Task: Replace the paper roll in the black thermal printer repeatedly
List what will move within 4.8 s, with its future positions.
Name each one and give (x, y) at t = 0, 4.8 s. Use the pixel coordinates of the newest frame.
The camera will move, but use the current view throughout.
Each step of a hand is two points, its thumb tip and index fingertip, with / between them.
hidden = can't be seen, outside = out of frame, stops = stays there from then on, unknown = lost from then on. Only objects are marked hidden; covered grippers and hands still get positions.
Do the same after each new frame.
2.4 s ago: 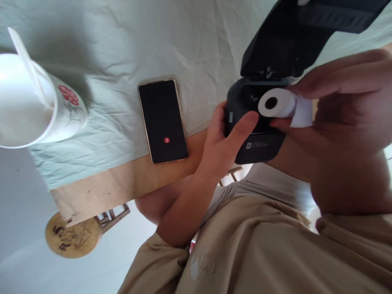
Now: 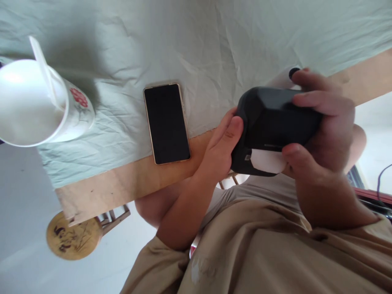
black thermal printer: (273, 129) (267, 120)
white paper roll: (285, 79) (271, 129)
left hand: (241, 114)/(254, 108) (273, 141)/(245, 103)

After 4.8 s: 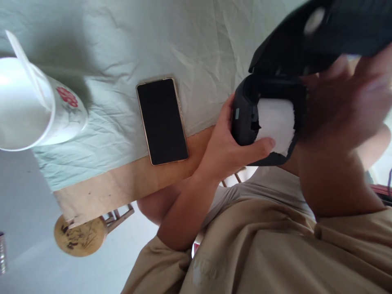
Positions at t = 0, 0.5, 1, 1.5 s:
black thermal printer: (269, 114) (270, 112) (277, 113) (262, 106)
white paper roll: (274, 124) (271, 147) (277, 149) (279, 123)

